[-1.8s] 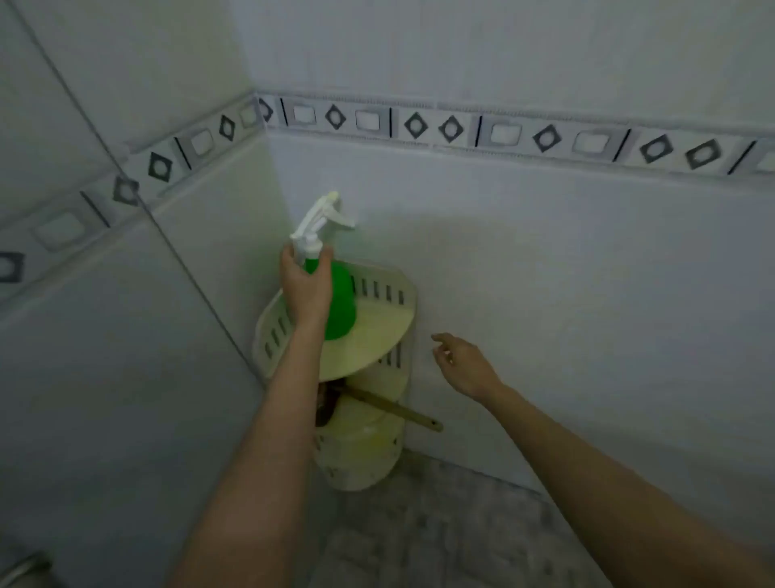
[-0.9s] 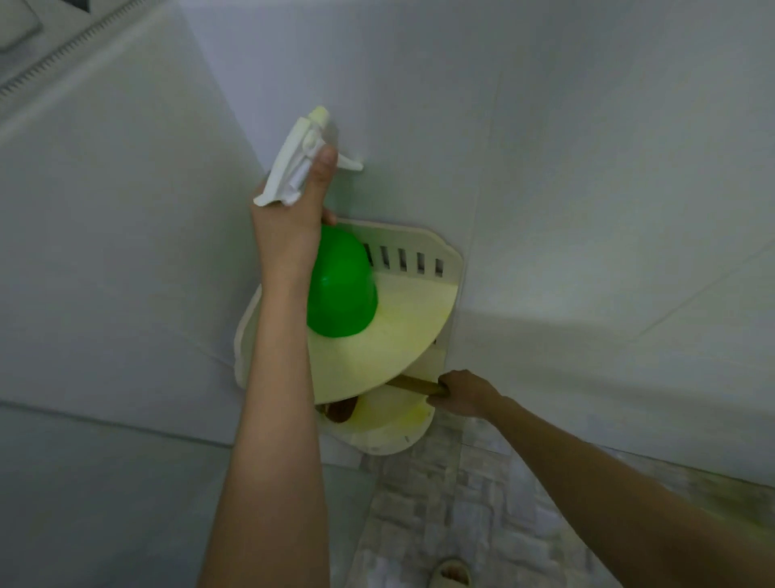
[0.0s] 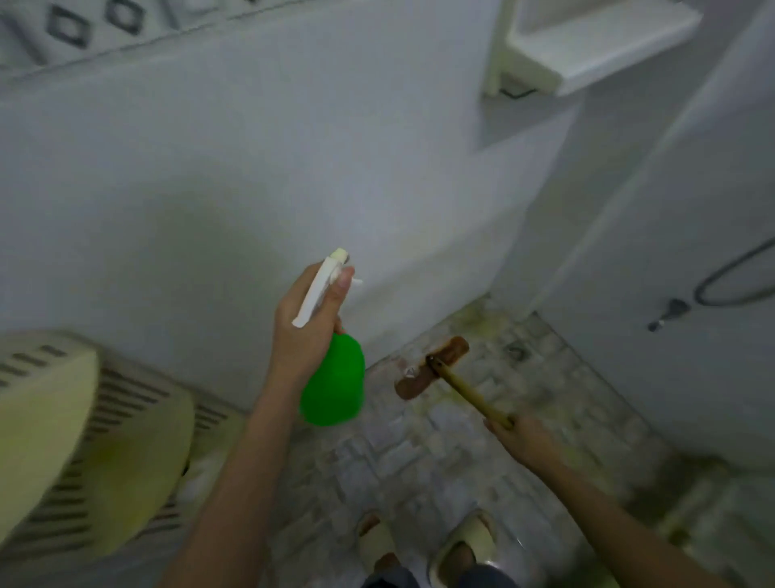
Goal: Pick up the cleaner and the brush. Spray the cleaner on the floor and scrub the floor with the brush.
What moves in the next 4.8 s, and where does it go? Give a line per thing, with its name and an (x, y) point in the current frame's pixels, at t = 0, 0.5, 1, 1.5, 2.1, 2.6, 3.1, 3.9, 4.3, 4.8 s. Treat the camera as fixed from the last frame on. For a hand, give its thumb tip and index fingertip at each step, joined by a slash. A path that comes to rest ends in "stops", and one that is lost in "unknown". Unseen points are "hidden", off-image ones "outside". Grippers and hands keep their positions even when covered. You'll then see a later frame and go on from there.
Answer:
green spray bottle with white trigger: (335, 364) (541, 389) (507, 411) (487, 439) (483, 442) (495, 447) (507, 436) (522, 424) (528, 418) (518, 412)
wooden scrub brush with handle: (447, 375) (611, 393) (604, 434) (599, 443) (597, 446) (603, 478) (621, 464) (645, 456) (637, 442) (598, 414)
left hand: (341, 271)/(347, 262) (573, 339)/(578, 341) (557, 399)/(556, 405) (537, 436)/(528, 442) (530, 429)/(519, 438) (549, 440)/(537, 447) (558, 425)/(549, 435) (565, 409)/(562, 415) (561, 399)/(561, 408) (551, 392)/(555, 395)
right hand: (484, 419)/(503, 441) (619, 438)/(622, 464) (598, 457)/(589, 472) (593, 465)/(586, 476) (598, 466)/(605, 461) (613, 497)/(613, 501) (623, 483)/(629, 472) (643, 476)/(646, 475) (636, 461)/(641, 445) (600, 432)/(604, 411)

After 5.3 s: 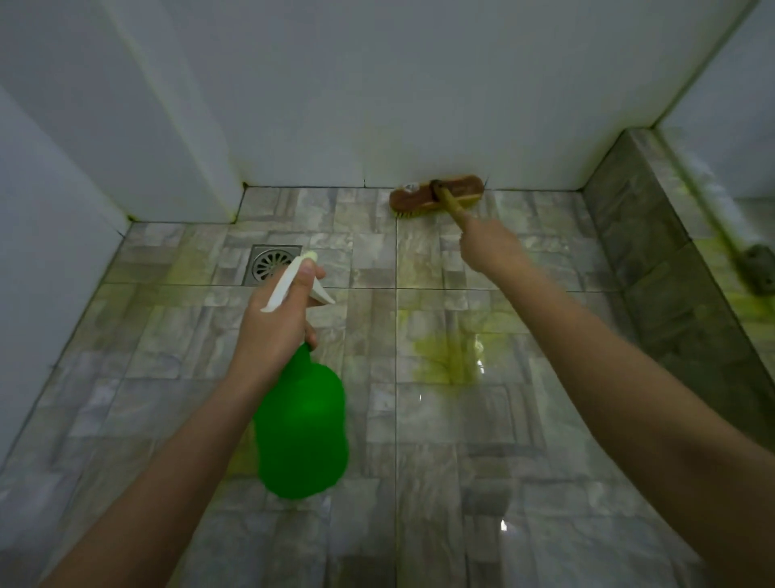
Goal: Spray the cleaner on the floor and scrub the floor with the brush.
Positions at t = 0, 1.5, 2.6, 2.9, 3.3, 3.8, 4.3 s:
green spray bottle with white trigger: (302, 398) (361, 507) (290, 496) (268, 493) (244, 493) outside outside
wooden scrub brush with handle: (446, 198) (521, 334) (411, 311) (395, 315) (376, 305) (315, 316) (310, 377)
left hand: (301, 253)/(326, 273) (408, 332)/(434, 359) (312, 327)/(337, 349) (278, 325)/(303, 346) (243, 325)/(272, 349) (200, 404)/(228, 431) (182, 508)/(192, 573)
right hand: (478, 237)/(441, 190) (579, 387)/(521, 333) (501, 338)/(412, 322) (475, 320)/(416, 306) (440, 312)/(413, 294) (391, 346)/(311, 308) (381, 401)/(293, 360)

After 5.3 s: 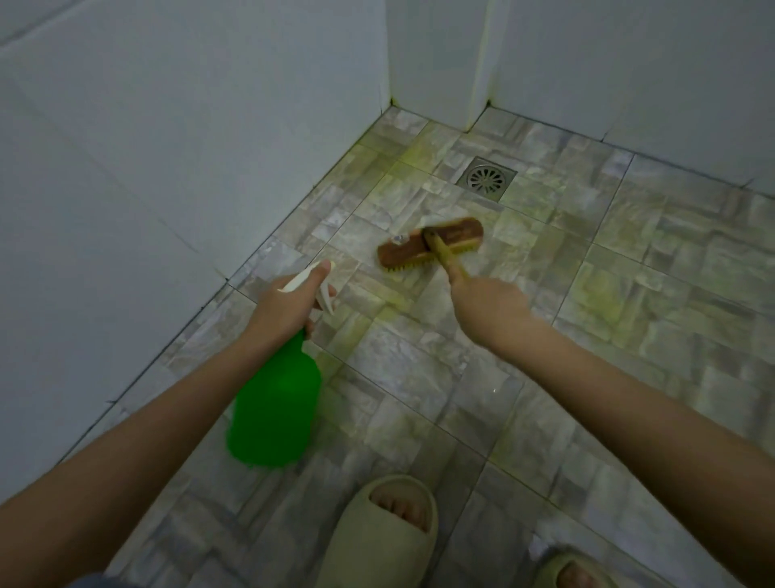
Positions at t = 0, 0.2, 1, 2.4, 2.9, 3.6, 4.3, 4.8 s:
green spray bottle with white trigger: (281, 382) (272, 371) (282, 351) (276, 257) (280, 240) (301, 235) (308, 241) (269, 238)
wooden scrub brush with handle: (438, 246) (431, 293) (419, 241) (372, 135) (409, 136) (442, 135) (399, 123) (380, 124)
left hand: (325, 257)/(334, 292) (306, 244)/(321, 280) (307, 220)/(325, 253) (283, 143)/(304, 158) (280, 125)/(308, 148) (302, 124)/(328, 150) (308, 128)/(337, 157) (266, 127)/(285, 130)
right hand: (479, 298)/(452, 246) (471, 330)/(437, 272) (443, 284)/(423, 248) (422, 141)/(407, 132) (438, 110)/(439, 110) (487, 120)/(475, 119) (436, 144)/(424, 127) (423, 151)/(409, 130)

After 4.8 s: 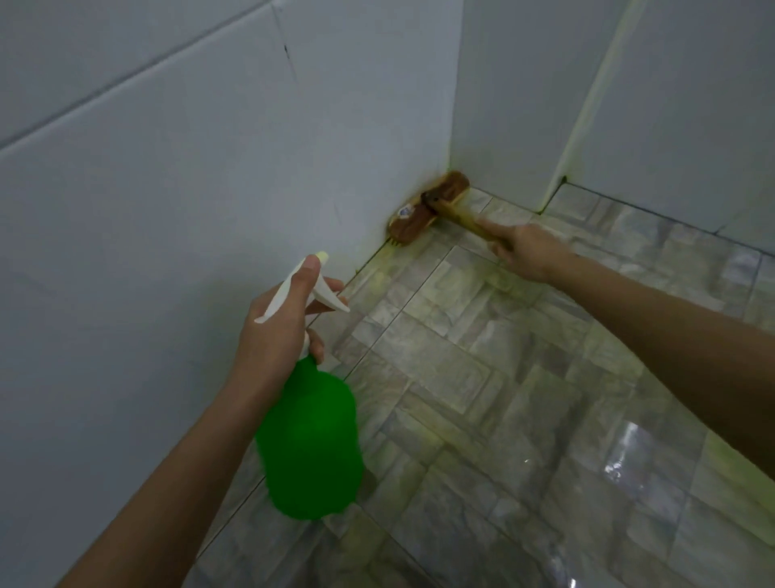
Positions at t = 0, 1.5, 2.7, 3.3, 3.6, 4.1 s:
green spray bottle with white trigger: (308, 409) (316, 417) outside outside outside outside
wooden scrub brush with handle: (442, 207) (451, 199) (178, 506) (119, 552) outside (256, 445)
left hand: (314, 248)/(341, 256) (321, 260)/(351, 273) outside outside outside outside
right hand: (493, 242)/(476, 215) (497, 235)/(484, 207) (254, 571)/(225, 513) outside/(161, 566) outside (315, 453)/(256, 428)

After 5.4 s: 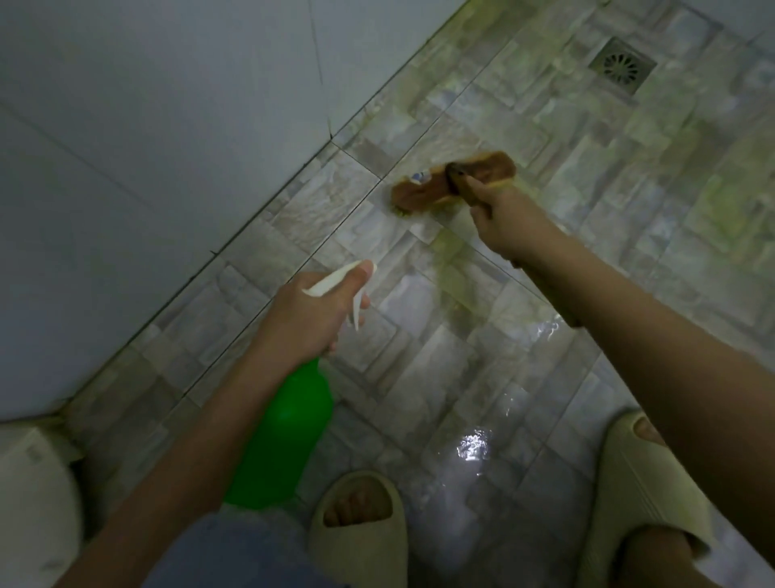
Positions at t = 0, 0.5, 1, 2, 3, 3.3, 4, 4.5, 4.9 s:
green spray bottle with white trigger: (293, 406) (291, 401) (304, 390) (358, 376) (437, 327) (427, 342) (360, 326) (335, 314) (355, 313)
wooden scrub brush with handle: (460, 181) (492, 214) (479, 216) (566, 319) (601, 282) (577, 220) (495, 244) (492, 159) (527, 204)
left hand: (370, 252)/(370, 307) (371, 248)/(383, 283) (374, 237)/(388, 269) (441, 233)/(450, 266) (554, 188)/(551, 224) (505, 202)/(515, 226) (399, 168)/(418, 191) (357, 146)/(390, 187) (386, 153)/(413, 177)
right hand: (475, 202)/(464, 170) (492, 241)/(491, 200) (480, 245)/(482, 201) (557, 360)/(576, 313) (599, 315)/(611, 274) (575, 251)/(584, 209) (492, 289)/(498, 230) (487, 195)/(498, 147) (522, 268)/(532, 187)

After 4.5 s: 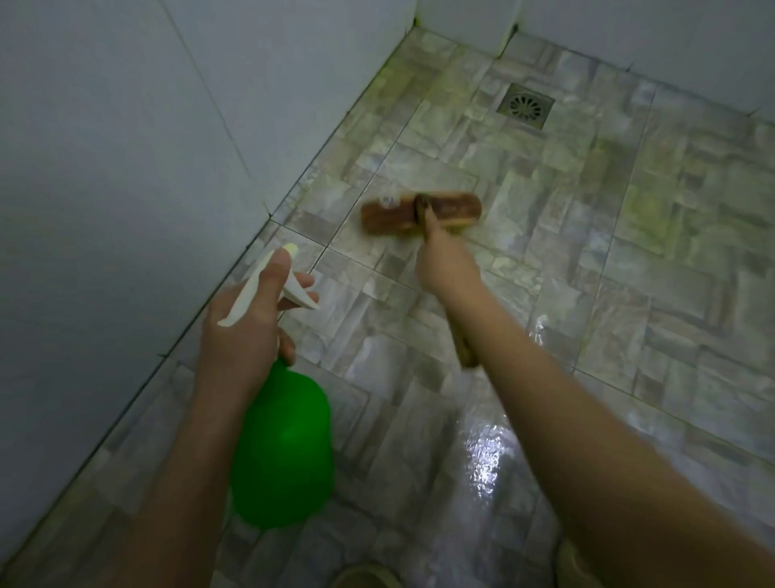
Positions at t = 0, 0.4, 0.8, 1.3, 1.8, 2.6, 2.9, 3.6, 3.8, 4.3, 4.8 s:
green spray bottle with white trigger: (283, 415) (303, 412) (327, 406) (382, 407) (484, 402) (551, 411) (591, 406) (642, 394) (656, 378) (707, 349) outside
wooden scrub brush with handle: (425, 212) (464, 252) (485, 253) (554, 281) (637, 310) (746, 438) outside outside outside outside outside
left hand: (278, 241)/(319, 272) (306, 245)/(338, 260) (344, 229)/(377, 248) (425, 240)/(451, 273) (574, 244)/(575, 278) (700, 328)/(649, 369) (751, 337)/(698, 376) outside/(749, 357) outside/(754, 349) outside outside
right hand: (428, 246)/(429, 200) (474, 313)/(464, 236) (499, 315)/(487, 237) (560, 346)/(556, 265) (693, 356)/(650, 305) (768, 547)/outside outside outside outside outside outside

